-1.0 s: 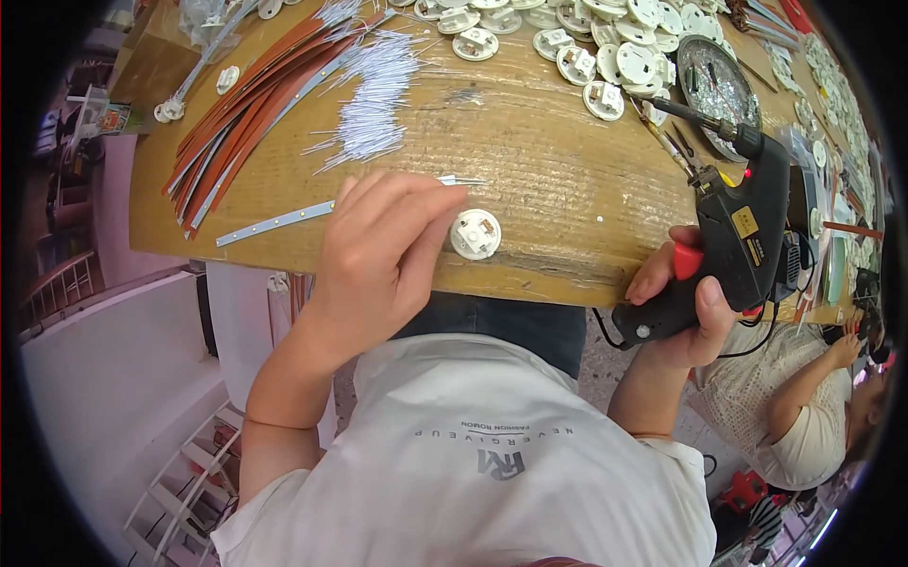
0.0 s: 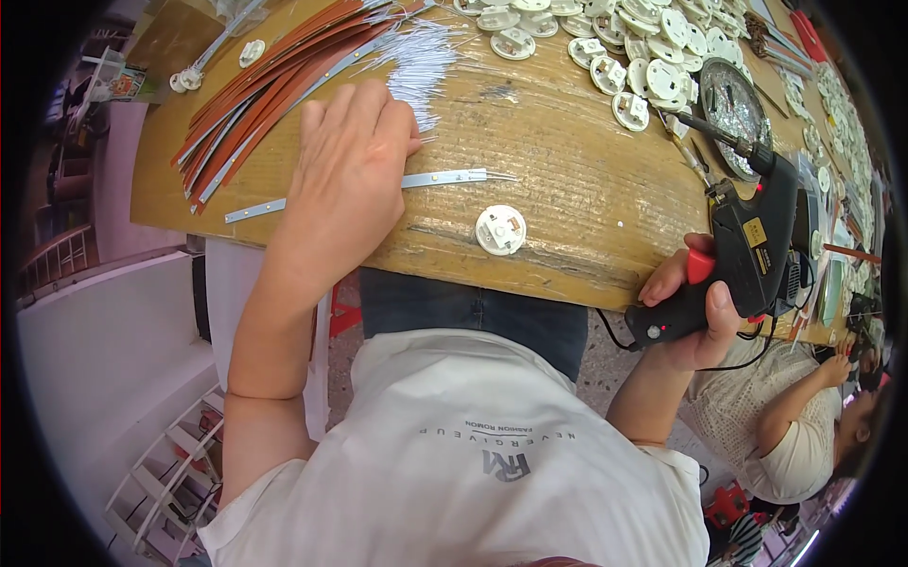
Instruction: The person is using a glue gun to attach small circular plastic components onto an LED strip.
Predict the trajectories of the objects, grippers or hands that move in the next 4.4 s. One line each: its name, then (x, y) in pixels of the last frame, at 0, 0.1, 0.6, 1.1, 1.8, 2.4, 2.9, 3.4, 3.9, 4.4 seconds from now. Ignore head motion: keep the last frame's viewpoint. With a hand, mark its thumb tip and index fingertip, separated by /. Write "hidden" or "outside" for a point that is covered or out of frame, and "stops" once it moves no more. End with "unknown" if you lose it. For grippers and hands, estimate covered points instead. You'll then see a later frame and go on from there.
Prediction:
black soldering gun with red trigger: (751, 235) (751, 235) (748, 235) (668, 282) (665, 271) (666, 271) (672, 273) (688, 268) (691, 244) (681, 225)
short white wire: (424, 139) (426, 139) (458, 174) (493, 216) (492, 218) (494, 222) stops
left hand: (404, 141)/(404, 136) (402, 140)/(405, 134) (455, 207)/(457, 197) (471, 231)/(470, 226) (473, 232)/(474, 225) (473, 236)/(474, 229) (473, 237)/(472, 233) (476, 239)/(473, 233) stops
right hand: (722, 286)/(689, 223) (721, 286)/(690, 222) (712, 293)/(689, 225) (632, 361)/(652, 285) (629, 356)/(662, 288) (632, 360)/(660, 294) (634, 367)/(662, 302) (657, 360)/(692, 281) (645, 340)/(660, 254) (638, 315)/(621, 248)

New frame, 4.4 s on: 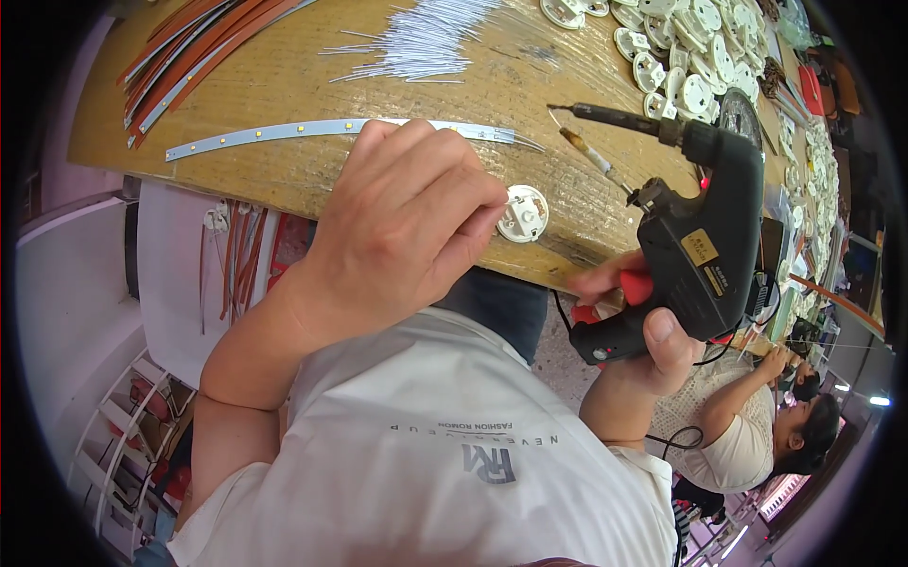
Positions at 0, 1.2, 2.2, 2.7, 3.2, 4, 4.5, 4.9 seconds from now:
black soldering gun with red trigger: (704, 238) (700, 250) (706, 257) (702, 257) (702, 256) (699, 255) (691, 274) (650, 291)
left hand: (478, 216)/(486, 202) (502, 221)/(511, 210) (483, 211)/(487, 213) (481, 205)/(487, 204) (485, 204)/(493, 196) (490, 206)/(496, 197) (485, 211)/(490, 210) (485, 218)/(491, 217)
right hand: (658, 318)/(631, 244) (651, 329)/(586, 221) (664, 320)/(620, 241) (661, 318)/(619, 243) (655, 319)/(625, 238) (652, 319)/(624, 239) (656, 342)/(632, 271) (630, 353)/(621, 296)

